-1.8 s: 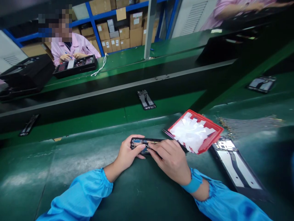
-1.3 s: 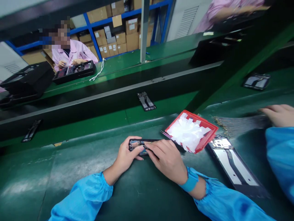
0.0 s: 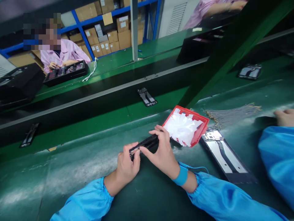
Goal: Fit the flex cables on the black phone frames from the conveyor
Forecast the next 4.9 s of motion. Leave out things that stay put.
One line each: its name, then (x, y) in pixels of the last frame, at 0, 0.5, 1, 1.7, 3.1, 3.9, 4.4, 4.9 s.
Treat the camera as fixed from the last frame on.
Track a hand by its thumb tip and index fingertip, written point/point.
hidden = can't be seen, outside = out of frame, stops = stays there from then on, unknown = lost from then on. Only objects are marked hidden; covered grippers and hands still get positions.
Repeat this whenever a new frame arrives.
black phone frame: (144, 146) (135, 142) (140, 159) (139, 159) (141, 160) (136, 155) (137, 158) (143, 156)
pink tweezers: (163, 135) (163, 135) (163, 135) (163, 135) (163, 135) (162, 136) (158, 142) (161, 147)
left hand: (138, 151)/(136, 143) (123, 134)/(124, 129) (145, 151)/(141, 143) (143, 150)/(141, 143) (142, 153)/(138, 138) (132, 147)/(124, 128) (132, 145)/(129, 133) (146, 160)/(137, 132)
right hand: (141, 144)/(150, 133) (148, 140)/(145, 139) (142, 146)/(140, 144) (144, 149)/(137, 139) (142, 148)/(138, 143) (169, 147)/(160, 135) (175, 148)/(169, 146) (150, 143)/(154, 145)

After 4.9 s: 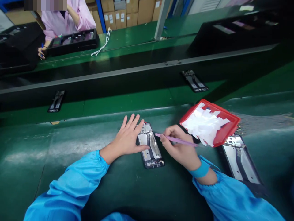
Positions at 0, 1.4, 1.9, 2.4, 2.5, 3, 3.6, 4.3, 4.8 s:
black phone frame: (150, 146) (128, 107) (129, 98) stops
black phone frame: (57, 101) (57, 101) (57, 101) (93, 97) (120, 109) (165, 131) (144, 127) (149, 127) (145, 128)
pink tweezers: (177, 141) (155, 132) (159, 129) (163, 126) stops
white backing strip: hidden hidden hidden hidden hidden (155, 142) (146, 154) (154, 151) hidden
left hand: (149, 149)/(145, 121) (131, 119)/(130, 108) (91, 102)/(84, 95) (106, 108)/(97, 103) (126, 113)/(122, 114) (142, 136)/(145, 129) (139, 127)/(136, 120) (139, 128)/(138, 121) (141, 128)/(134, 118)
right hand: (160, 134)/(164, 137) (153, 134)/(159, 135) unknown

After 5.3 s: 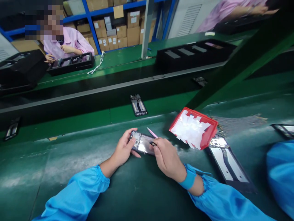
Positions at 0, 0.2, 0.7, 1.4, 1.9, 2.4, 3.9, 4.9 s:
black phone frame: (144, 144) (143, 145) (145, 146) (145, 147) (144, 147) (128, 132) (146, 143) (140, 156)
left hand: (138, 137)/(135, 129) (143, 144)/(137, 135) (146, 147)/(142, 136) (145, 146)/(143, 138) (145, 143)/(142, 138) (124, 126)/(120, 122) (140, 148)/(137, 141) (146, 146)/(142, 139)
right hand: (155, 145)/(151, 147) (148, 147)/(144, 145) (149, 149)/(145, 146) (149, 148)/(146, 147) (149, 148)/(145, 145) (150, 142)/(147, 136) (144, 143)/(154, 131) (144, 147)/(144, 137)

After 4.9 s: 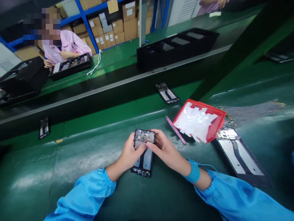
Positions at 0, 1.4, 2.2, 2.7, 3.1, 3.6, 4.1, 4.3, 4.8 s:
black phone frame: (143, 153) (143, 137) (122, 105) stops
black phone frame: (44, 128) (44, 128) (44, 128) (60, 125) (150, 133) (151, 135) (137, 128) (141, 128) (142, 129)
white backing strip: hidden hidden hidden hidden hidden (154, 147) (150, 155) (150, 155) (148, 156)
left hand: (148, 143)/(144, 136) (140, 135)/(139, 129) (84, 120)/(77, 116) (73, 128)/(56, 125) (144, 137)/(142, 133) (143, 143)/(148, 133) (138, 135)/(138, 128) (140, 136)/(141, 131) (141, 137)/(141, 131)
right hand: (146, 144)/(146, 134) (147, 140)/(142, 136) (149, 143)/(145, 141) (146, 144)/(144, 145) (149, 142)/(148, 140) (154, 138)/(155, 132) (148, 144)/(151, 146) (147, 142)/(147, 142) (147, 143)/(146, 147)

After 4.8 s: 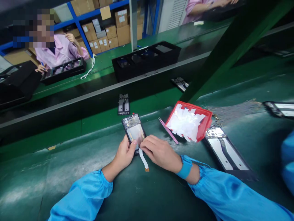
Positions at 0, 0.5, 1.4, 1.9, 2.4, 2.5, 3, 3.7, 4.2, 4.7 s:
black phone frame: (135, 133) (132, 135) (141, 144) (142, 144) (142, 146) (142, 146) (141, 145) (137, 136) (146, 140) (143, 142)
white backing strip: (143, 159) (188, 118) hidden hidden hidden hidden hidden hidden hidden hidden
left hand: (136, 140)/(136, 134) (135, 138)/(131, 130) (139, 145)/(134, 133) (143, 146)/(137, 133) (143, 145)/(140, 137) (143, 145)/(140, 137) (143, 145)/(139, 137) (129, 134)/(127, 130) (138, 147)/(134, 139) (137, 143)/(132, 137)
right hand: (142, 146)/(141, 150) (185, 118)/(180, 113) (148, 143)/(141, 141) (147, 146)/(143, 144) (147, 146)/(143, 144) (147, 146)/(143, 144) (147, 146)/(141, 142) (153, 136)/(149, 128) (145, 140)/(152, 128) (145, 141)/(145, 129)

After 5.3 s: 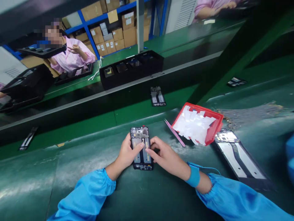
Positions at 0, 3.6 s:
black phone frame: (142, 149) (115, 116)
left hand: (145, 142)/(140, 133) (133, 134)/(121, 136)

